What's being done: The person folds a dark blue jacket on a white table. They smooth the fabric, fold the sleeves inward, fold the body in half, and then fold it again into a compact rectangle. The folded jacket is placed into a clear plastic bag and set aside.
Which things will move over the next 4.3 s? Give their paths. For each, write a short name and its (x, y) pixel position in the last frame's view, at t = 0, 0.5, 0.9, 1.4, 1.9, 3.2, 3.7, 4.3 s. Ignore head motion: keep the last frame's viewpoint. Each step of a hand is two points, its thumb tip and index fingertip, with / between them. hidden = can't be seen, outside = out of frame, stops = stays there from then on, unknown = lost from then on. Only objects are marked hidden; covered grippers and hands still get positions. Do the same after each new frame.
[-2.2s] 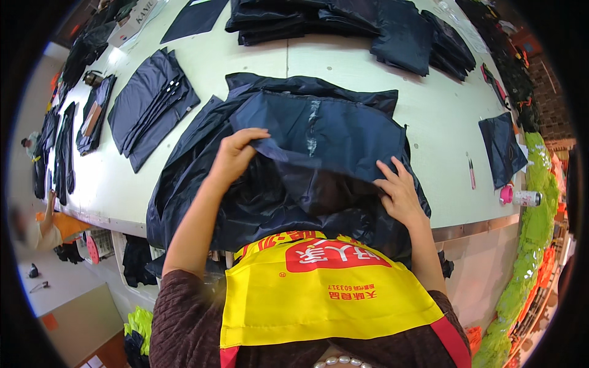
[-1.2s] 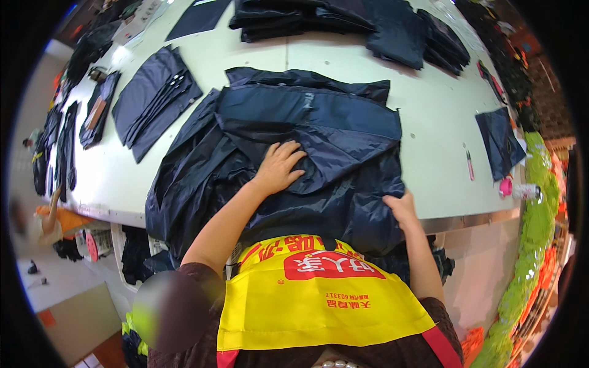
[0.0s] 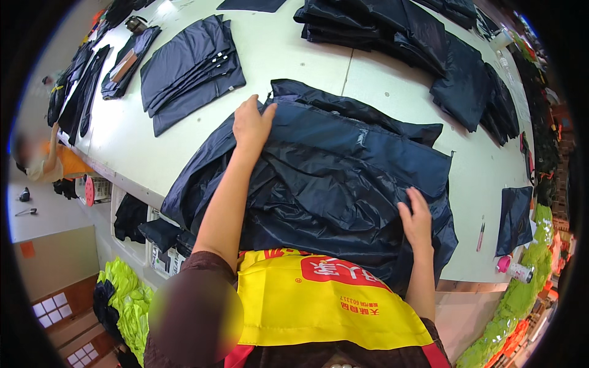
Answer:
dark blue jacket: (318, 189) (319, 188) (318, 184) (295, 160) (286, 153) (304, 156) (364, 173) (371, 176)
pink thread snips: (480, 236) (479, 241) (490, 217) (323, 75) (290, 73) hidden (465, 181) (465, 172)
left hand: (275, 107)/(257, 99) (270, 104)/(265, 101) (278, 103)/(278, 102) (280, 102)/(280, 98) (286, 108)/(277, 86) (285, 109)/(281, 101) (332, 134)/(334, 121) (376, 188)/(382, 178)
right hand: (406, 204)/(414, 190) (473, 244)/(477, 248) (488, 216)/(486, 206) (312, 89)/(311, 93) (283, 90)/(286, 95) (326, 98)/(327, 117) (456, 175)/(453, 178) (449, 169)/(447, 168)

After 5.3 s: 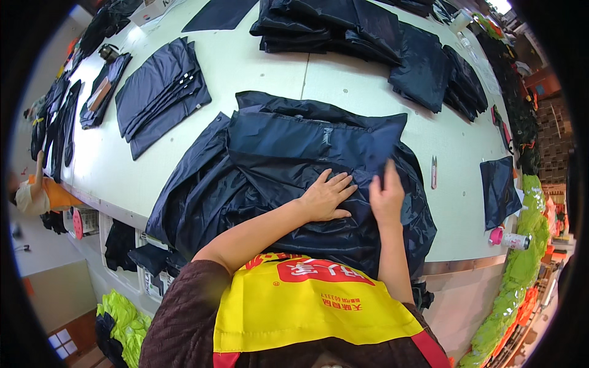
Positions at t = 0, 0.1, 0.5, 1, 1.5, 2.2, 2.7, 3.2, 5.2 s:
dark blue jacket: (299, 184) (296, 185) (294, 187) (296, 186) (293, 186) (295, 186) (293, 186) (294, 185) (296, 171)
left hand: (349, 212)/(353, 185) (340, 209)/(343, 187) (252, 155)/(240, 146) (289, 174)/(304, 161) (288, 207)/(296, 173) (287, 164)/(287, 155) (310, 175)/(311, 168) (310, 171)/(307, 167) (312, 133)/(317, 126)
right hand: (373, 178)/(385, 158) (350, 183)/(356, 157) (330, 175)/(331, 156) (328, 172)/(332, 150) (338, 224)/(335, 188) (317, 195)/(321, 163) (326, 186)/(322, 175) (323, 178)/(324, 170) (324, 113)/(324, 108)

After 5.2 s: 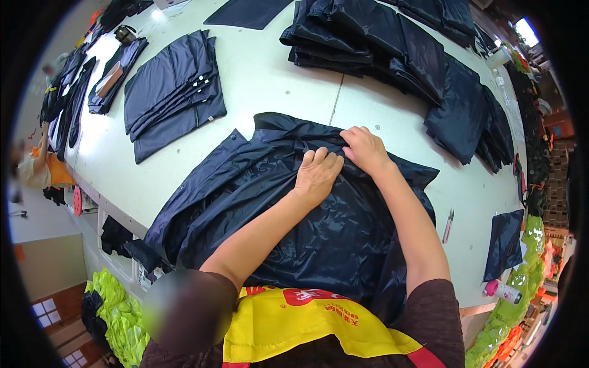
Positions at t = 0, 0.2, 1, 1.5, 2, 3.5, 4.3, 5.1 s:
dark blue jacket: (308, 212) (307, 211) (315, 207) (325, 212) (328, 214) (318, 218) (300, 208) (294, 204)
left hand: (331, 169)/(338, 162) (337, 160)/(342, 154) (341, 159)/(341, 145) (345, 142)/(342, 135) (390, 164)/(389, 160) (382, 154)/(378, 155) (292, 132)/(281, 111) (264, 112)/(269, 113)
right hand: (348, 147)/(348, 142) (348, 135)/(349, 132) (333, 129)/(332, 126) (392, 155)/(395, 153) (390, 158)/(392, 155) (414, 174)/(416, 174) (315, 131)/(331, 116) (301, 133)/(319, 134)

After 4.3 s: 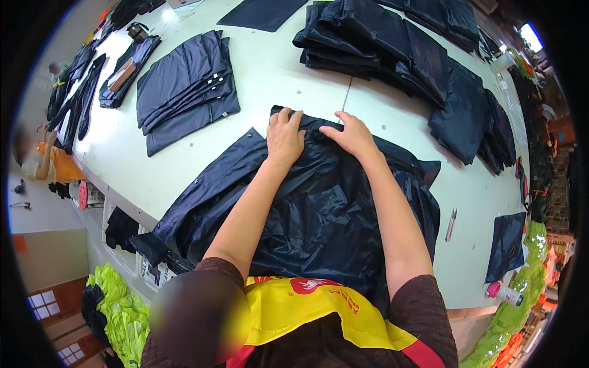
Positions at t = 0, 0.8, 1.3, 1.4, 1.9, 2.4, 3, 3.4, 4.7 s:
left hand: (302, 130)/(293, 109) (276, 110)/(280, 112) (315, 135)/(316, 128) (317, 135)/(317, 131) (318, 141)/(318, 132) (339, 142)/(331, 136) (346, 139)/(340, 139) (347, 141)/(344, 140) (256, 170)/(254, 158)
right hand: (325, 129)/(339, 115) (311, 132)/(328, 133) (318, 134)/(328, 129) (321, 134)/(330, 127) (332, 137)/(340, 129) (353, 159)/(367, 134) (353, 157)/(368, 134) (353, 156)/(367, 133) (447, 223)/(451, 225)

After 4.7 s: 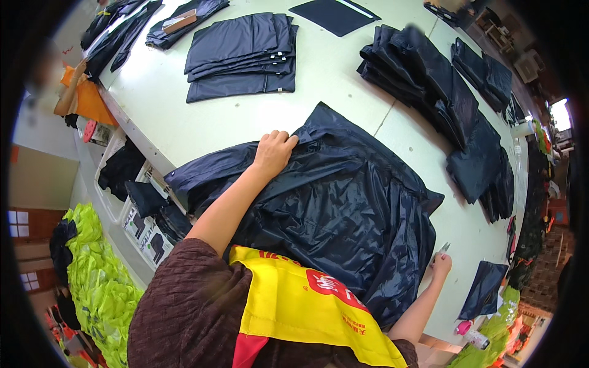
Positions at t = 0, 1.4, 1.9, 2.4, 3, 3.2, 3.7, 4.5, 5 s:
dark blue jacket: (327, 202) (396, 173) (372, 189) (356, 192) (346, 200) (348, 204) (341, 212) (345, 212) (330, 191)
pink thread snips: (442, 252) hidden (367, 274) (359, 260) (356, 261) (355, 261) (352, 262) (324, 268) (323, 270)
left hand: (292, 149)/(295, 137) outside (250, 188)/(246, 167) (291, 195)/(288, 191) (291, 231)/(304, 230) (289, 238)/(303, 238) (282, 238)/(298, 238) (298, 250)/(314, 249) (301, 240)/(308, 234)

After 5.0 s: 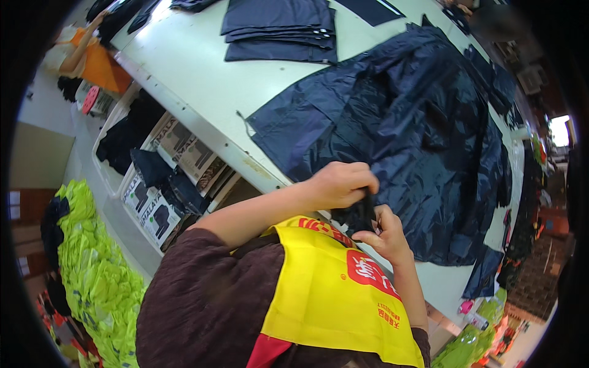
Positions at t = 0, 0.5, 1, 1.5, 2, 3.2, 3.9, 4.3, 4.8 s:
dark blue jacket: (400, 143) (386, 138) (377, 141) (374, 136) (378, 133) (392, 135) (399, 137) (401, 135) (411, 154)
pink thread snips: (375, 224) (383, 216) (391, 207) (286, 150) (293, 152) (350, 154) (334, 158) (328, 158) (425, 231)
left hand: (360, 193)/(369, 186) (361, 178)/(364, 171) (299, 194)/(298, 189) (251, 157)/(254, 156) (257, 129)/(261, 130) (315, 134)/(319, 134) (324, 147)/(326, 145) (318, 145)/(321, 144) (316, 187)/(330, 162)
right hand: (358, 230)/(374, 219) (374, 199)/(383, 205) (359, 215)/(369, 207) (285, 154)/(290, 151) (288, 154)/(296, 154) (346, 151)/(333, 160) (334, 151)/(324, 169) (329, 155)/(321, 171) (413, 226)/(408, 225)

